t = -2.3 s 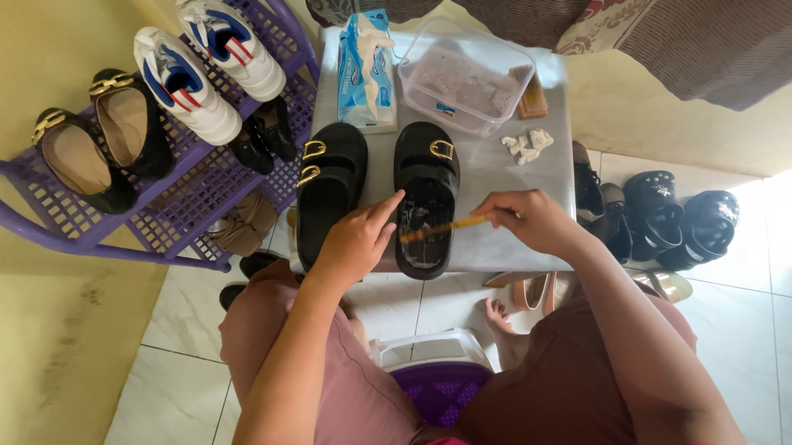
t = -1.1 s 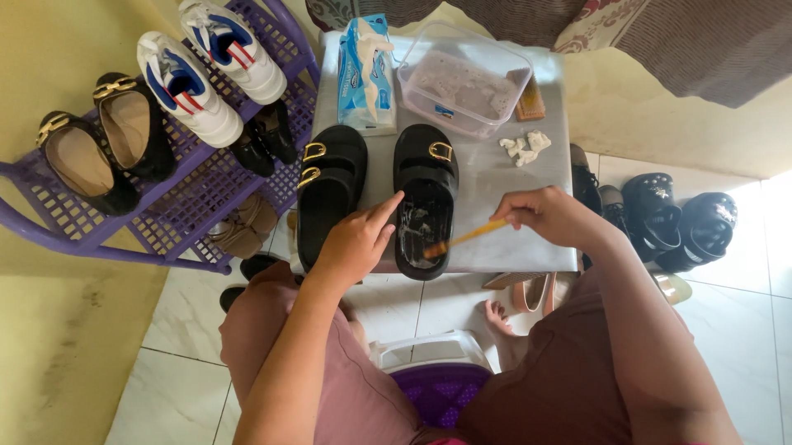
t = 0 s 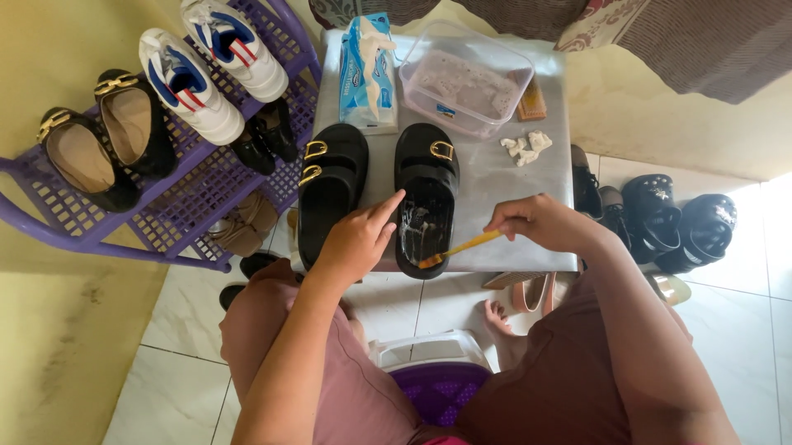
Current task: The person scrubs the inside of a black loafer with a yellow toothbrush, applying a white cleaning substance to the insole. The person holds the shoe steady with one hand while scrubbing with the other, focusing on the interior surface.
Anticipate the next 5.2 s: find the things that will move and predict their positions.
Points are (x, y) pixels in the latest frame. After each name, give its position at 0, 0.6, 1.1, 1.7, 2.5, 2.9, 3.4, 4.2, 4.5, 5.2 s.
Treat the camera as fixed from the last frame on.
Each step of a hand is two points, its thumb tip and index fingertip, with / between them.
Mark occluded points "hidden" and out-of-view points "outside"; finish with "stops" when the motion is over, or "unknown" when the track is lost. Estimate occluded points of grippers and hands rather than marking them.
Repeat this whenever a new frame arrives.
yellow toothbrush: (465, 246) (456, 237) (455, 218) (456, 221) (459, 212) (452, 225) (456, 212) (471, 242) stops
right hand: (499, 231)/(494, 233) (496, 228)/(484, 224) (495, 216)/(489, 219) (498, 217)/(492, 219) (500, 210)/(494, 211) (492, 223)/(490, 226) (497, 211)/(491, 214) (511, 228)/(505, 232) stops

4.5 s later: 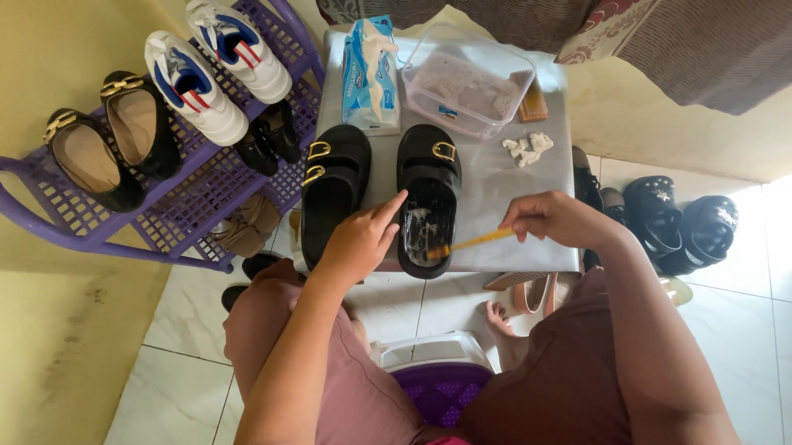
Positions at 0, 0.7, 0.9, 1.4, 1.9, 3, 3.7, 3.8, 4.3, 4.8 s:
yellow toothbrush: (474, 241) (474, 240) (475, 226) (475, 220) (463, 208) (453, 220) (462, 219) (463, 233) (464, 223) (466, 213)
right hand: (515, 228)/(508, 231) (515, 228)/(510, 233) (517, 216)/(509, 220) (516, 212)/(509, 215) (504, 203)/(496, 204) (493, 214)/(487, 215) (505, 214)/(496, 214) (508, 221)/(500, 224) (508, 223)/(499, 216) (509, 219)/(501, 210)

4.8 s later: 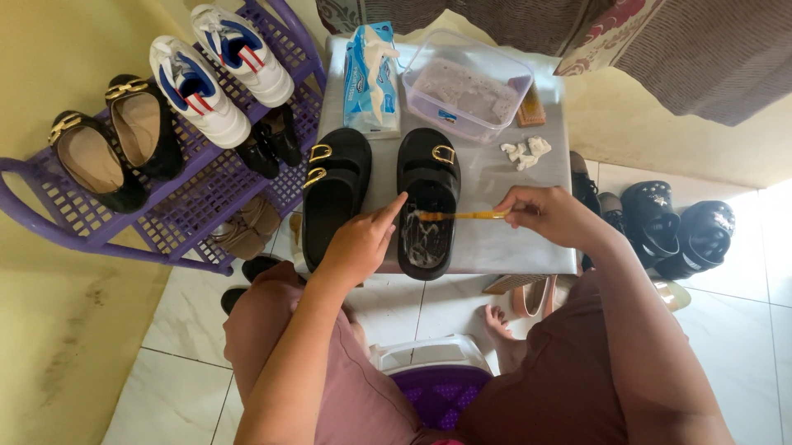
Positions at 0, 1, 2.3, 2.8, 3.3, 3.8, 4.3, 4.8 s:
yellow toothbrush: (467, 215) (470, 232) (464, 216) (459, 233) (462, 231) (454, 235) (470, 227) (470, 236)
right hand: (509, 221)/(501, 212) (511, 227)/(502, 223) (507, 218)/(498, 211) (501, 231)/(493, 227) (502, 230)/(496, 226) (494, 232)/(486, 228) (512, 225)/(503, 221) (513, 229)/(504, 227)

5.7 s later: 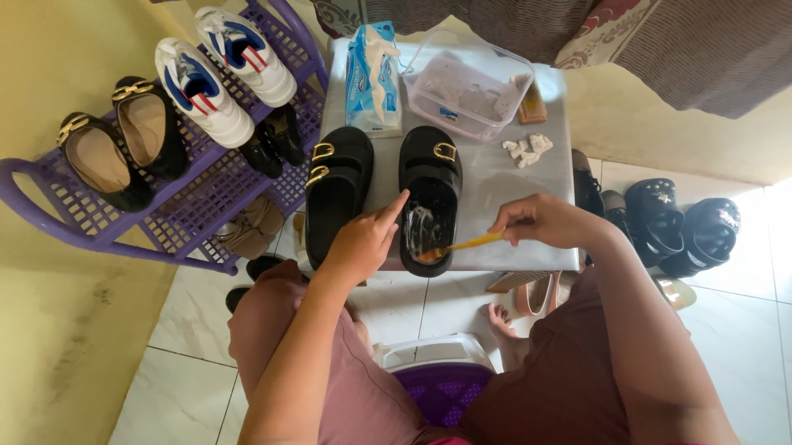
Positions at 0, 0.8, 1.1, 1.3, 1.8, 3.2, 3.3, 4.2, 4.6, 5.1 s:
yellow toothbrush: (464, 245) (466, 219) (466, 218) (466, 217) (463, 208) (476, 240) (476, 226) (457, 235) (468, 242) (467, 248)
right hand: (503, 237)/(495, 236) (511, 220)/(498, 215) (515, 218)/(499, 212) (513, 214)/(498, 209) (510, 210)/(496, 200) (520, 234)/(506, 232) (520, 220)/(507, 217) (498, 229)/(487, 225) (512, 231)/(501, 231) (507, 237)/(495, 235)

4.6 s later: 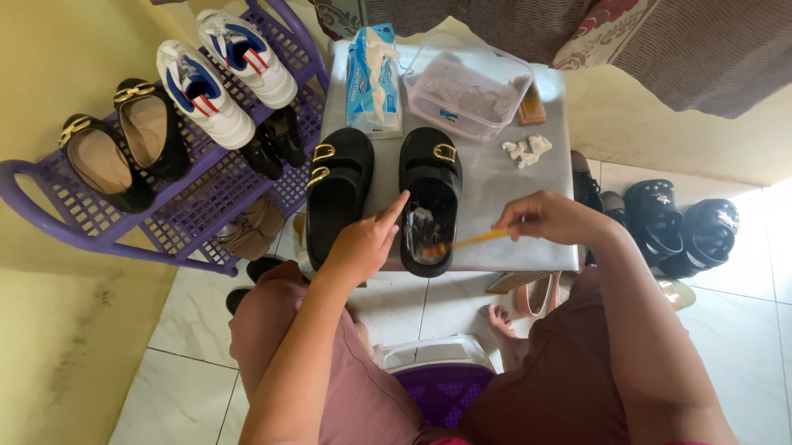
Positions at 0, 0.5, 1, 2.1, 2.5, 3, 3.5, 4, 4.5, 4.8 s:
yellow toothbrush: (468, 242) (467, 248) (459, 217) (463, 243) (474, 236) (454, 244) (453, 238) (475, 225) (474, 242) (469, 231)
right hand: (512, 232)/(501, 231) (507, 237)/(495, 235) (502, 216)/(491, 212) (502, 233)/(491, 231) (515, 222)/(503, 222) (494, 234)/(483, 233) (493, 228)/(482, 226) (516, 214)/(505, 208) (514, 228)/(500, 224) (507, 218)/(497, 215)

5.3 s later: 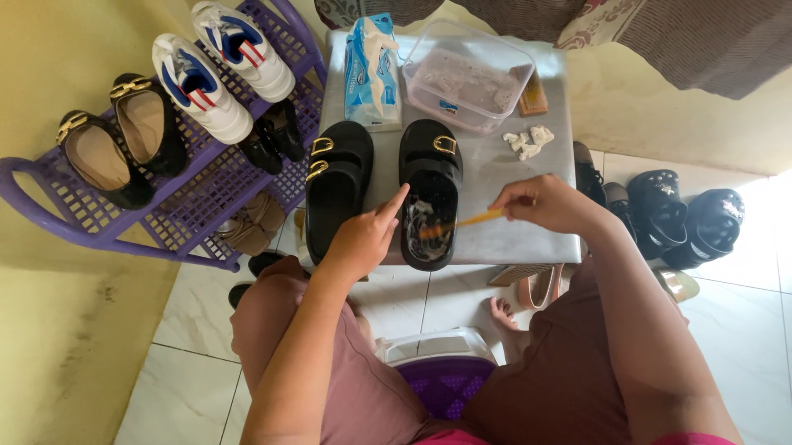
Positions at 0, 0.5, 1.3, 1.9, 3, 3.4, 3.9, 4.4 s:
yellow toothbrush: (465, 222) (469, 212) (467, 214) (477, 235) (471, 232) (461, 218) (474, 236) (478, 212)
right hand: (507, 213)/(496, 211) (517, 207)/(504, 204) (513, 212)/(500, 209) (523, 225)/(507, 228) (517, 225)/(503, 223) (508, 214)/(496, 210) (518, 223)/(503, 223) (528, 212)/(513, 209)

